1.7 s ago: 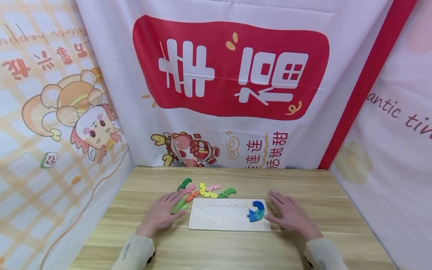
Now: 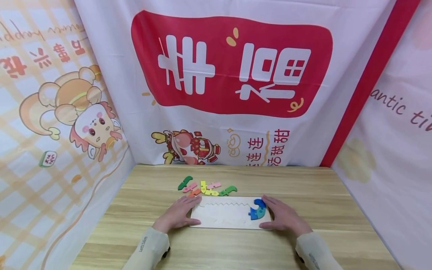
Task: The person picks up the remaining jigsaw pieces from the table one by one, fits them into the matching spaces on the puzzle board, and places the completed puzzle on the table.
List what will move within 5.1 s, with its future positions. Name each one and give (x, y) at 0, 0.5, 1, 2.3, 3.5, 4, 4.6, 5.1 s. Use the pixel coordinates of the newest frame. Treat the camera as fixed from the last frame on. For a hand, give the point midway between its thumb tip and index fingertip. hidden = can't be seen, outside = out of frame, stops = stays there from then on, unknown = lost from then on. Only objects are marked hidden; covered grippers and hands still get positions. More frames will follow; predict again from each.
light green crocodile head piece: (180, 205) (180, 205) (180, 205) (181, 201) (198, 204) (204, 207) (207, 210) (207, 211)
left hand: (199, 209) (195, 200) (181, 197) (180, 198) (199, 201) (205, 204) (208, 208) (209, 209)

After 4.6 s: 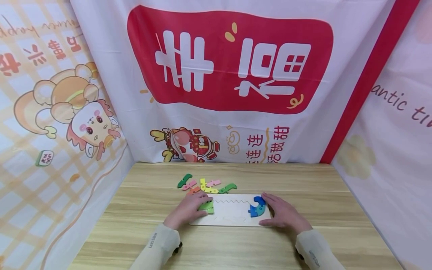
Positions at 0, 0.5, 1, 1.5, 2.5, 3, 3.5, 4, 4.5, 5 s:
left hand: (208, 205) (208, 206) (208, 206) (208, 206) (210, 189) (211, 190) (211, 191) (212, 190) (211, 183) (209, 182)

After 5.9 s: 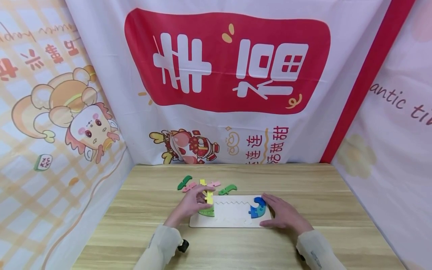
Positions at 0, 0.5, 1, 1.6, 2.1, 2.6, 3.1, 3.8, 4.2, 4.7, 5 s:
yellow puzzle piece: (210, 197) (210, 198) (209, 197) (212, 203) (216, 206) (216, 207) stops
left hand: (211, 197) (211, 198) (209, 196) (213, 202) (217, 205) stops

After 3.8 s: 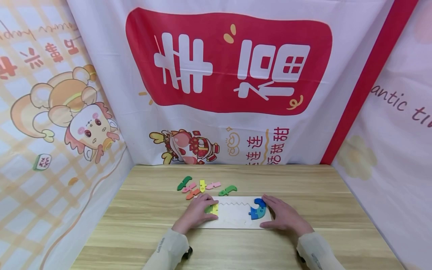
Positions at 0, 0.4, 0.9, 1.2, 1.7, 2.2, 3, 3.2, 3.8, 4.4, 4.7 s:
dark green puzzle piece: (184, 183) (184, 183) (184, 183) (184, 183) (184, 183) (186, 180) (182, 188) (181, 191) (182, 197) (182, 198) (184, 193)
left hand: (215, 208) (215, 209) (215, 209) (215, 207) (205, 195) (191, 188) (181, 190) (180, 192) (184, 196) (185, 197) (186, 191)

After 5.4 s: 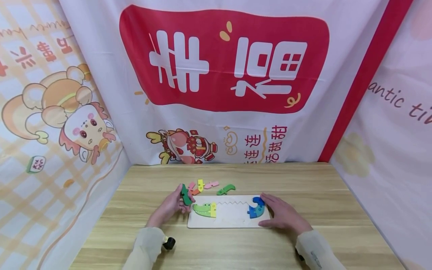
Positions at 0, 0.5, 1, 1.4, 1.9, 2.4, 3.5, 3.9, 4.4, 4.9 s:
dark green puzzle piece: (186, 195) (188, 195) (186, 192) (190, 193) (194, 196) (196, 196) (199, 198) (189, 197) (183, 198) (183, 198)
left hand: (184, 190) (191, 187) (187, 185) (191, 188) (193, 190) (195, 188) (198, 190) (189, 189) (182, 190) (182, 192)

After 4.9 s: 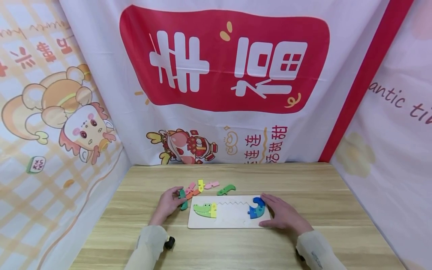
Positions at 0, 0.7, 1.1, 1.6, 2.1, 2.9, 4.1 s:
left hand: (182, 192) (181, 196) (182, 195) (195, 205) (197, 211) stops

